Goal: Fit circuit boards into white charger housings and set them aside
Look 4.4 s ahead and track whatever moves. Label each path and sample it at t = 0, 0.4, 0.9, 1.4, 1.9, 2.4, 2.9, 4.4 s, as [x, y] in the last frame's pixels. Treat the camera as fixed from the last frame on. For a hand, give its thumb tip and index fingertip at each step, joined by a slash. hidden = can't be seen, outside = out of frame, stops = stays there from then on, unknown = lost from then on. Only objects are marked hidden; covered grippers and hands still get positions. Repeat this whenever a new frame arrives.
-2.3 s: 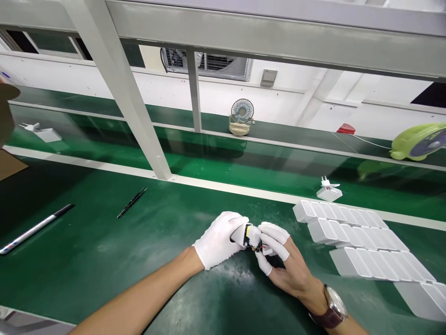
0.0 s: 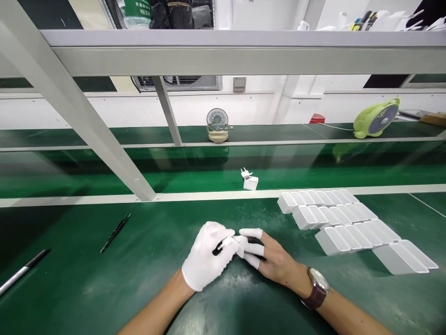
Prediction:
circuit board with white plug cap: [230, 244] [231, 241] [229, 238] [230, 230] [224, 232] stops
left hand: [231, 243]/[236, 235] [228, 233]/[233, 233] [227, 230]/[232, 231] [209, 231]/[217, 216] [222, 231]/[224, 219] stops
right hand: [248, 255]/[239, 247] [246, 256]/[238, 243] [246, 258]/[236, 245] [247, 247]/[237, 240] [240, 251]/[230, 239] [242, 251]/[236, 233] stops

